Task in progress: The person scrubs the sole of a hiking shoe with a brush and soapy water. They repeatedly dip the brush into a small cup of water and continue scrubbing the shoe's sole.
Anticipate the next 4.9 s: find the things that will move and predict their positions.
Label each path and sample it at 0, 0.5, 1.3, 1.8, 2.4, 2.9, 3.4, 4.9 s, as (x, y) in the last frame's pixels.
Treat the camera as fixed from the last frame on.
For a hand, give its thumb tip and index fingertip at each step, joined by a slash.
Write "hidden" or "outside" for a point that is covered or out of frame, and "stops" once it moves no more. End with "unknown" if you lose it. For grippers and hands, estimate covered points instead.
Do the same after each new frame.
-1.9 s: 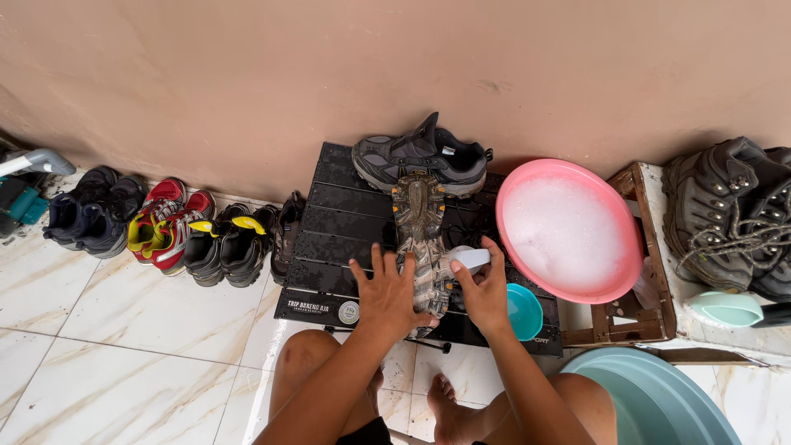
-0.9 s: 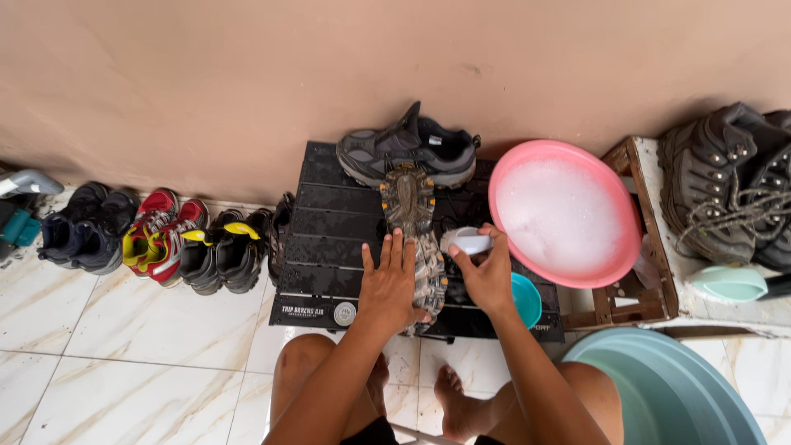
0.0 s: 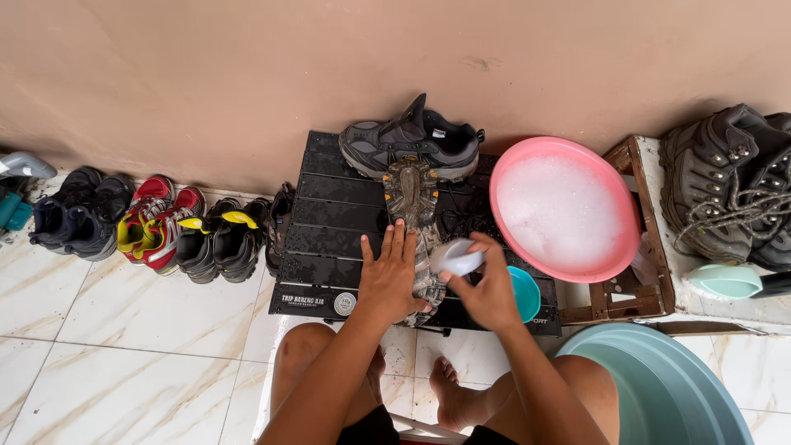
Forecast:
white scrub brush: (457, 258) (464, 259) (454, 283) stops
small teal cup: (517, 293) (517, 293) (510, 290) (496, 276) (459, 236) (470, 253) (463, 246) (500, 278)
left hand: (427, 308)/(413, 233) (426, 308)/(413, 232) (404, 303)/(409, 232) (397, 290)/(407, 231) (406, 288)/(410, 232) (399, 294)/(407, 229) (406, 290)/(411, 230) (415, 255)/(418, 238)
right hand: (442, 274)/(473, 252) (449, 271)/(474, 241) (495, 315)/(530, 274) (479, 299)/(515, 244) (457, 264)/(464, 201) (472, 286)/(474, 216) (458, 275)/(468, 209) (484, 306)/(505, 249)

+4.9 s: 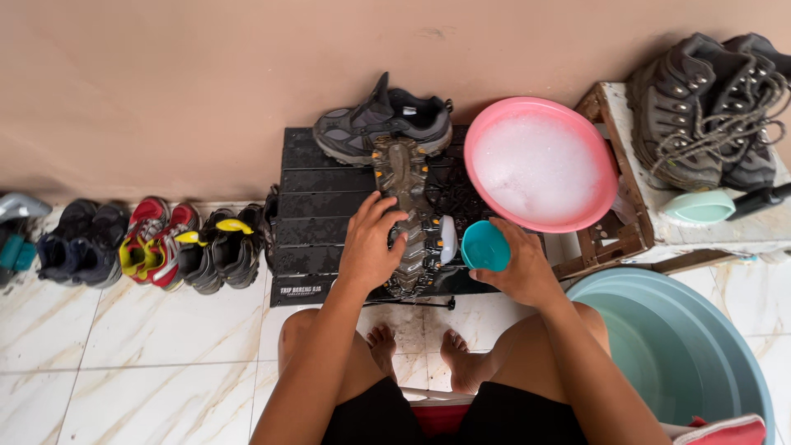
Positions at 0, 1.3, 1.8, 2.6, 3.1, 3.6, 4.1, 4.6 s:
white scrub brush: (446, 239) (446, 239) (446, 239) (446, 239) (450, 230) (466, 198) (523, 172) (514, 184)
small teal cup: (486, 246) (474, 258) (549, 247) (487, 252) (496, 261) stops
hiking shoe with orange-studded sole: (407, 216) (122, 376) (122, 376) (414, 216) (414, 222) (409, 220) (414, 224) (419, 224)
left hand: (404, 236)/(405, 219) (465, 283)/(461, 262) (509, 261)/(510, 234) (408, 240)/(392, 213) (413, 228)/(409, 204) (419, 253)/(407, 214) (400, 243)/(410, 209) (405, 244)/(415, 211)
right hand: (475, 276)/(490, 220) (476, 283)/(478, 235) (550, 283)/(544, 218) (486, 280)/(488, 229) (456, 243)/(457, 224) (477, 207)/(480, 182) (529, 198)/(532, 176) (524, 209)/(527, 187)

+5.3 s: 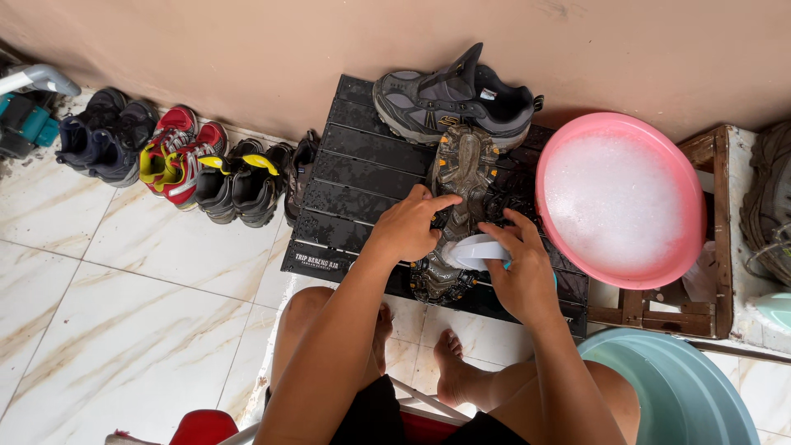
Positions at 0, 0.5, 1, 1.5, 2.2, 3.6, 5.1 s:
white scrub brush: (476, 252) (515, 231) (537, 233) (492, 239) (448, 257) (428, 296) (433, 271)
left hand: (438, 230)/(456, 198) (428, 229)/(449, 195) (435, 230)/(453, 196) (449, 236)/(463, 186) (449, 221)/(460, 170) (448, 222)/(466, 190) (446, 224)/(464, 191)
right hand: (490, 254)/(482, 225) (532, 228)/(534, 206) (543, 224)/(537, 205) (475, 250)/(505, 212) (440, 283)/(440, 236) (416, 321)/(409, 279) (433, 296)/(432, 243)

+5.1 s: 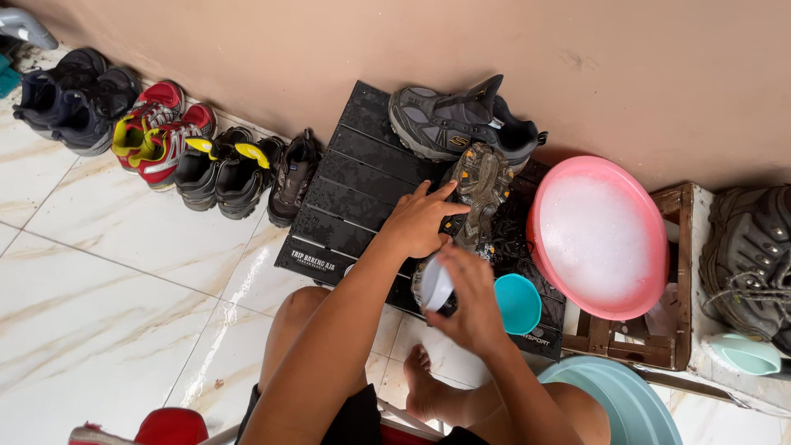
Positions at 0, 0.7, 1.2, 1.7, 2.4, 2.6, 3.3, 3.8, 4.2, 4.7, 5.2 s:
white scrub brush: (434, 282) (410, 319) (412, 314) (421, 315) (424, 309) (419, 313) (412, 313) (418, 308) (418, 310) (414, 319) (426, 317)
right hand: (427, 307)/(435, 255) (410, 349)/(396, 302) (411, 338)/(395, 302) (421, 339)/(404, 301) (423, 329)/(411, 292) (421, 337)/(404, 300) (416, 342)/(397, 305) (416, 330)/(404, 293) (420, 329)/(403, 290) (419, 339)/(401, 302) (429, 337)/(412, 299)

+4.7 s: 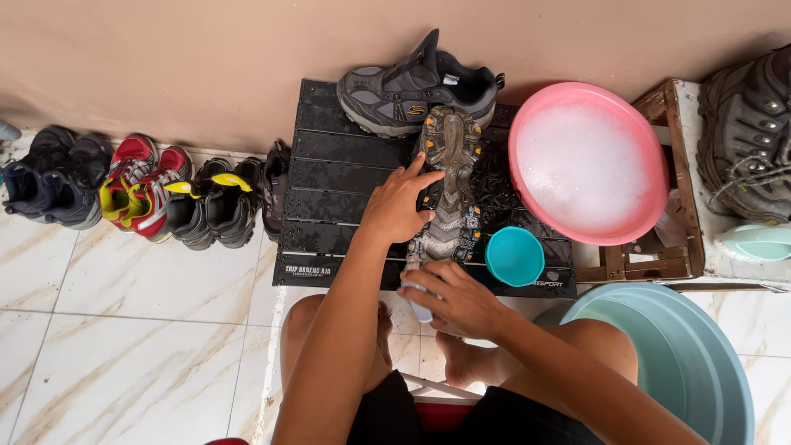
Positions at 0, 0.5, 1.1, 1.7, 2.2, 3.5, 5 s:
white scrub brush: (419, 300) (428, 296) (417, 300) (419, 270) (418, 282) (418, 300) (446, 275)
left hand: (431, 213)/(443, 173) (431, 214)/(443, 175) (431, 213)/(443, 173) (431, 214)/(442, 174) (431, 214)/(441, 174) (430, 214)/(444, 174) (410, 281)/(437, 194)
right hand: (430, 317)/(399, 289) (439, 313)/(408, 283) (425, 321)/(398, 289) (420, 296)/(405, 255) (420, 303)/(400, 270) (424, 324)/(403, 293) (440, 297)/(432, 256)

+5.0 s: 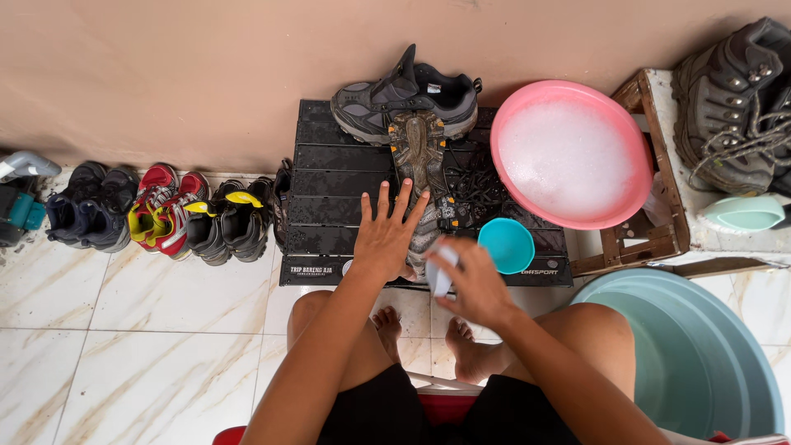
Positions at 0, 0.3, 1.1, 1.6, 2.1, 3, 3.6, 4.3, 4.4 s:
white scrub brush: (440, 269) (446, 259) (454, 258) (436, 278) (438, 274) (453, 258) (473, 234) (437, 278) (454, 256)
right hand: (437, 292)/(424, 251) (435, 276)/(444, 237) (442, 276)/(454, 235) (434, 290)/(434, 249) (434, 295)/(428, 253) (446, 279)/(446, 233) (460, 258)/(472, 208) (430, 295)/(431, 258) (437, 270)/(459, 232)

